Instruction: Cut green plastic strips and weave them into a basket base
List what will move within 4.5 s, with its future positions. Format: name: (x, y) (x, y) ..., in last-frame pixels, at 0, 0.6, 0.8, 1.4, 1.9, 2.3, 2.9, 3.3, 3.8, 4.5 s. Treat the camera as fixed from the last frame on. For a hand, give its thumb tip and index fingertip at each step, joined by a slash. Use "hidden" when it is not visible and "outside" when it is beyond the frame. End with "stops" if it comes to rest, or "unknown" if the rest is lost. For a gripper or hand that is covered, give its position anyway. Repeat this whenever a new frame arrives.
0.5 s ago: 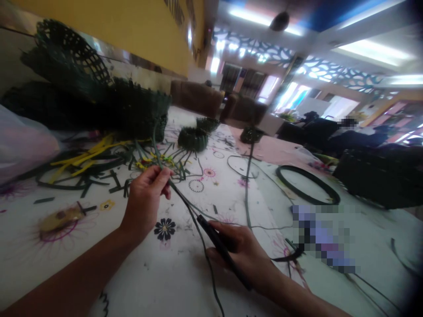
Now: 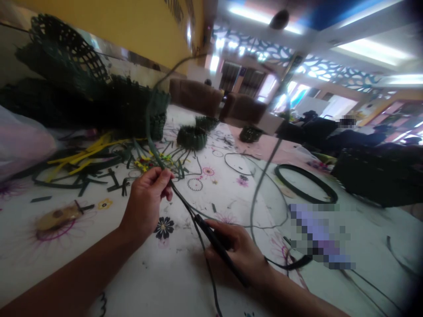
right hand: (203, 255)/(196, 234) (205, 252)/(200, 241) (203, 255)/(199, 242) (203, 252)/(201, 242) (204, 253)/(198, 237) (204, 250)/(200, 237) (205, 252)/(198, 236) (204, 251)/(204, 244) (206, 251)/(200, 239) (205, 250)/(203, 244)

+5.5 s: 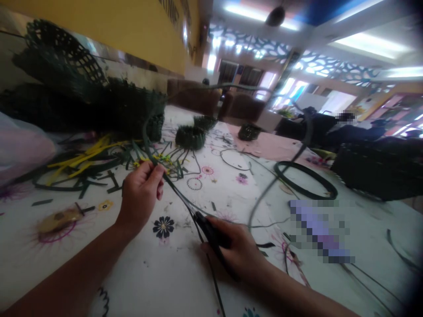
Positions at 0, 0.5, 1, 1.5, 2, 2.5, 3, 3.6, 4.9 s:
left hand: (166, 166)/(165, 174) (173, 172)/(171, 180) (172, 170)/(168, 178) (172, 170)/(170, 178) (169, 170)/(168, 177) (170, 171)/(169, 178) (166, 167)/(164, 174) (173, 172)/(169, 179) (170, 170)/(168, 179)
right hand: (205, 246)/(199, 232) (204, 248)/(200, 239) (205, 249)/(200, 237) (204, 248)/(200, 235) (205, 249)/(199, 235) (204, 250)/(199, 234) (204, 245)/(200, 221) (203, 249)/(197, 226) (203, 249)/(199, 235)

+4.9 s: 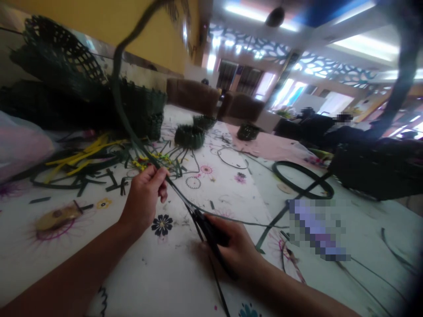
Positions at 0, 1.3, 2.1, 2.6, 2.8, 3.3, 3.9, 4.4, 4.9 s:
long green plastic strip: (159, 167) (159, 166) (162, 168) (162, 170) (160, 169) (167, 174) (159, 167) (164, 172) (163, 171)
left hand: (169, 168)/(167, 177) (169, 169)/(167, 176) (170, 170)/(167, 178) (171, 170)/(170, 180) (170, 170)/(169, 178) (178, 175)/(170, 185) (170, 168)/(166, 176) (173, 173)/(171, 181) (173, 171)/(169, 179)
right hand: (201, 246)/(197, 233) (202, 244)/(198, 229) (204, 240)/(199, 223) (204, 239)/(200, 228) (203, 240)/(200, 232) (201, 240)/(197, 225) (202, 241)/(197, 225) (203, 241)/(199, 228) (203, 239)/(199, 224)

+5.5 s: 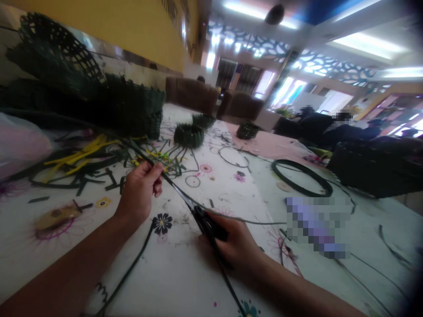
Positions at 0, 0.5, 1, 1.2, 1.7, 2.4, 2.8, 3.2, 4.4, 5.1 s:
left hand: (165, 165)/(161, 173) (170, 170)/(166, 178) (170, 168)/(163, 177) (172, 170)/(165, 179) (166, 164)/(159, 172) (161, 162)/(156, 170) (168, 166)/(163, 176) (161, 162)/(159, 172) (169, 168)/(166, 177) (172, 169)/(168, 178)
right hand: (203, 237)/(197, 215) (203, 237)/(197, 217) (202, 240)/(196, 225) (202, 242)/(197, 230) (202, 241)/(197, 222) (201, 241)/(195, 222) (201, 242)/(196, 225) (202, 240)/(197, 217) (201, 242)/(196, 225) (200, 242)/(196, 228)

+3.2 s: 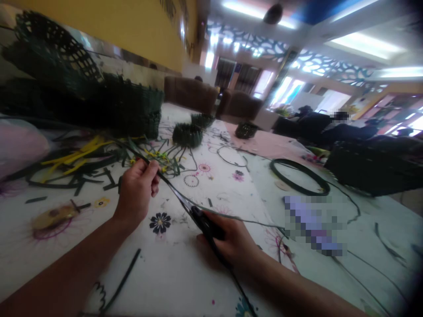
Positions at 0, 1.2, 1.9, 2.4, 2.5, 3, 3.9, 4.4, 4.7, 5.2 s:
long green plastic strip: (149, 162) (157, 167) (159, 168) (155, 166) (156, 167) (150, 161) (158, 168) (148, 161) (157, 167) (149, 162)
left hand: (159, 161)/(158, 171) (167, 167)/(164, 176) (170, 168)/(167, 178) (164, 164)/(162, 174) (167, 165)/(164, 175) (162, 162)/(158, 171) (168, 166)/(166, 176) (160, 161)/(159, 170) (167, 165)/(165, 177) (160, 161)/(157, 170)
right hand: (201, 238)/(195, 216) (199, 241)/(195, 224) (199, 241)/(195, 227) (199, 240)/(195, 217) (199, 240)/(195, 217) (200, 236)/(196, 216) (199, 239)/(196, 217) (202, 234)/(197, 214) stops

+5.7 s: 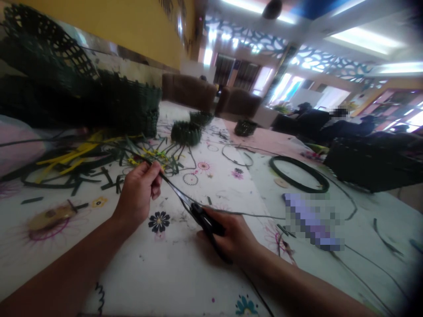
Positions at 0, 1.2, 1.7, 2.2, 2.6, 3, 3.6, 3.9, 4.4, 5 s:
left hand: (160, 162)/(158, 172) (165, 164)/(163, 175) (162, 161)/(160, 171) (161, 163)/(160, 172) (165, 165)/(164, 176) (166, 165)/(165, 176) (169, 166)/(169, 178) (156, 160)/(159, 169) (164, 165)/(165, 175) (164, 164)/(163, 174)

